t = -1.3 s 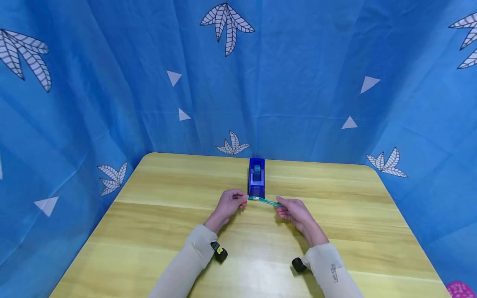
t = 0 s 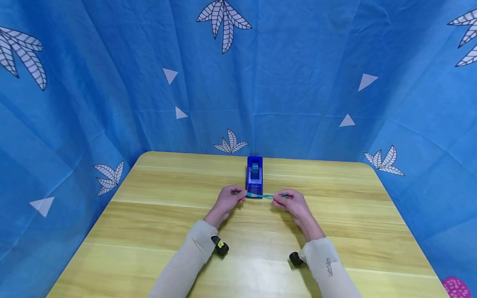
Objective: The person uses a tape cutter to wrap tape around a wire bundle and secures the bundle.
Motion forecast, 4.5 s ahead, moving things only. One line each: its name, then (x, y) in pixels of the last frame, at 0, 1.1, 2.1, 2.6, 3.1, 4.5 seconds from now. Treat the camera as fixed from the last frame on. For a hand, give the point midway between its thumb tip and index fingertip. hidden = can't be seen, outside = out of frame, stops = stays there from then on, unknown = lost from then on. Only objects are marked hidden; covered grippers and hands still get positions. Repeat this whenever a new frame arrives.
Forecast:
right hand: (275, 194) (274, 191) (275, 190) (275, 190) (275, 191) (264, 192)

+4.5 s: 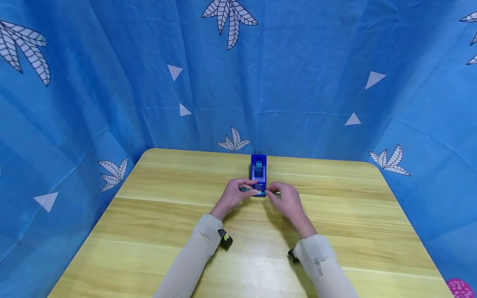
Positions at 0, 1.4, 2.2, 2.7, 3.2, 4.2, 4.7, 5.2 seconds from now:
left hand: (259, 186) (259, 186) (257, 186) (257, 185) (257, 185) (253, 193) (255, 194) (255, 197)
right hand: (268, 190) (260, 189) (257, 189) (258, 188) (258, 189) (262, 197) stops

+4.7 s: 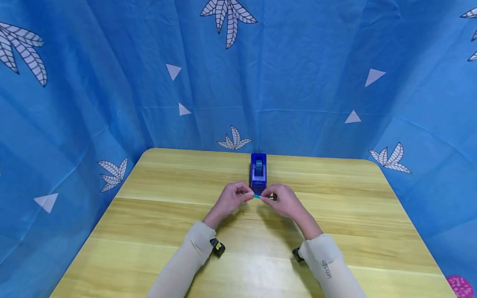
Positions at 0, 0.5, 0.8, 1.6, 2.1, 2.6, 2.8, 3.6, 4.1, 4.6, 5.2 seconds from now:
right hand: (262, 198) (263, 200) (264, 200) (262, 200) (264, 203) (260, 204) (261, 204) (263, 205) (275, 200) stops

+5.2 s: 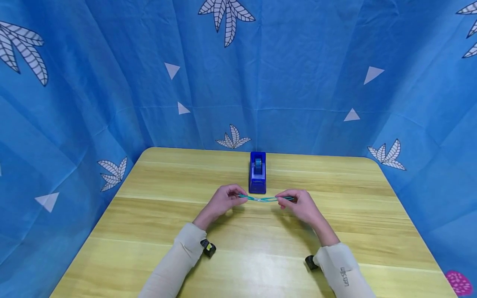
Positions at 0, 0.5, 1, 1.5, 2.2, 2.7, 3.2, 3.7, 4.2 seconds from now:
left hand: (248, 197) (248, 197) (245, 196) (243, 199) (243, 200) (242, 201) (242, 202) (241, 201) (221, 180)
right hand: (278, 198) (277, 197) (274, 198) (273, 201) (272, 202) (272, 203) (273, 204) (274, 202) (299, 190)

